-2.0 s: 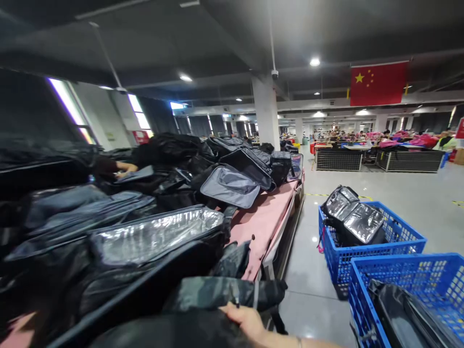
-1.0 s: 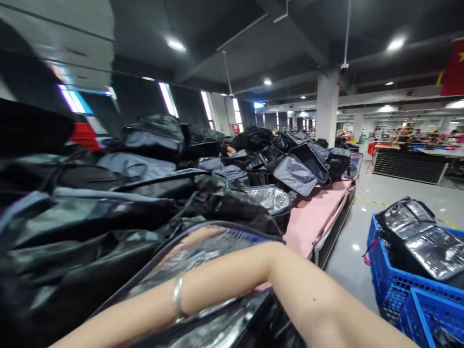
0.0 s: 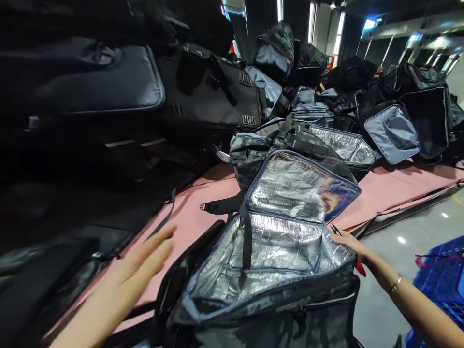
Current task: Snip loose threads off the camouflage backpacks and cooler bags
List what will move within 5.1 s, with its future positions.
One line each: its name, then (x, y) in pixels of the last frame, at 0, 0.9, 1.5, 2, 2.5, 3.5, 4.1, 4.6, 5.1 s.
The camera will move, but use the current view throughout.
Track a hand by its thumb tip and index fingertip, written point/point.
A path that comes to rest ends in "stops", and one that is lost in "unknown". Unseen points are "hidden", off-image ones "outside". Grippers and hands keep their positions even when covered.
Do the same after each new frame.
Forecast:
camouflage cooler bag with foil lining: (274, 257) (254, 264) (251, 263) (259, 256) (260, 255) (242, 268) (247, 263) (249, 260) (243, 262)
black thread snips with red ribbon: (338, 233) (335, 250) (333, 252) (335, 250) (333, 249) (326, 252) (278, 286) (285, 302) (282, 301)
left hand: (170, 250)/(174, 236) (171, 319)/(150, 296) (57, 335)/outside outside outside unknown
right hand: (331, 238)/(332, 243) (325, 252)/(321, 249) (330, 257)/(323, 249) (328, 255)/(324, 248) (327, 253)/(322, 246) (318, 254)/(312, 242) (283, 295)/(280, 289) (287, 306)/(281, 303) (282, 305)/(278, 301)

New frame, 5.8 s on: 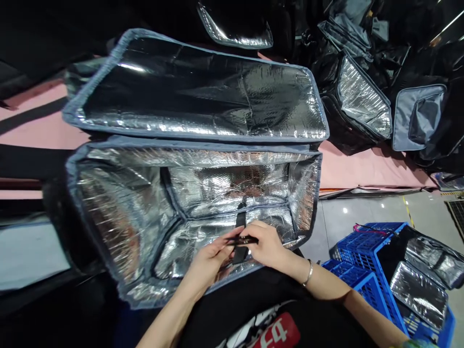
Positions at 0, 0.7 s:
left hand: (238, 244)/(238, 235) (233, 236)/(231, 237)

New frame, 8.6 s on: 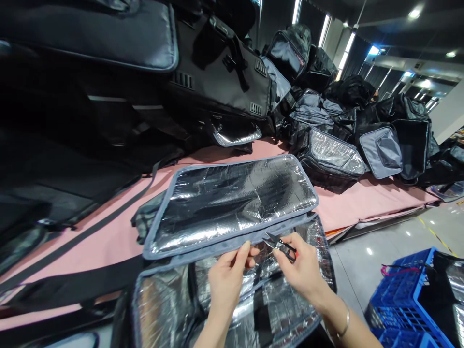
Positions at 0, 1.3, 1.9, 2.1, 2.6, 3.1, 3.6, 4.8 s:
camouflage cooler bag with foil lining: (233, 259) (235, 258) (236, 257) (237, 257) (235, 257) (236, 256) (237, 247) (238, 247)
black thread snips with red ribbon: (281, 246) (277, 252) (272, 253) (283, 249) (278, 248) (276, 251) (280, 217) (276, 206)
left hand: (250, 244)/(254, 251) (251, 244)/(254, 250) (249, 243)/(253, 250) (249, 242)/(253, 248) (251, 243)/(254, 250) (250, 242)/(252, 248) (252, 243)/(254, 236) (249, 216)/(250, 222)
right hand: (277, 252)/(279, 247) (275, 257)/(274, 251) (269, 257)/(267, 253) (276, 254)/(274, 250) (272, 252)/(272, 248) (271, 253)/(271, 249) (283, 218)/(278, 218) (278, 211)/(273, 212)

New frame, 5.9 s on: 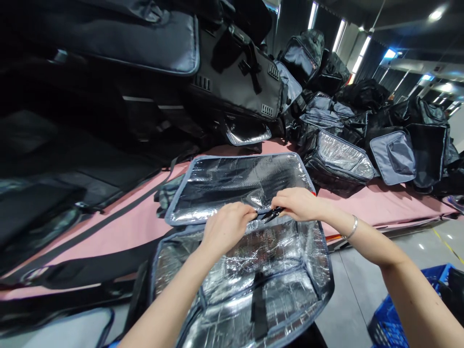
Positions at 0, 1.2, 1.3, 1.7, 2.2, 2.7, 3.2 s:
black thread snips with red ribbon: (274, 212) (281, 202) (282, 201) (284, 203) (273, 204) (269, 207) (267, 207)
left hand: (253, 213)/(253, 217) (258, 220)/(265, 219) (257, 220)/(261, 219) (256, 213)/(259, 217) (255, 214)/(258, 219) (245, 227)/(249, 231) (246, 228)/(248, 233)
right hand: (279, 214)/(274, 211) (276, 210)/(283, 211) (276, 210)/(280, 207) (281, 206)/(282, 204) (274, 204)/(275, 206) (272, 207)/(269, 208) (269, 207)/(269, 208)

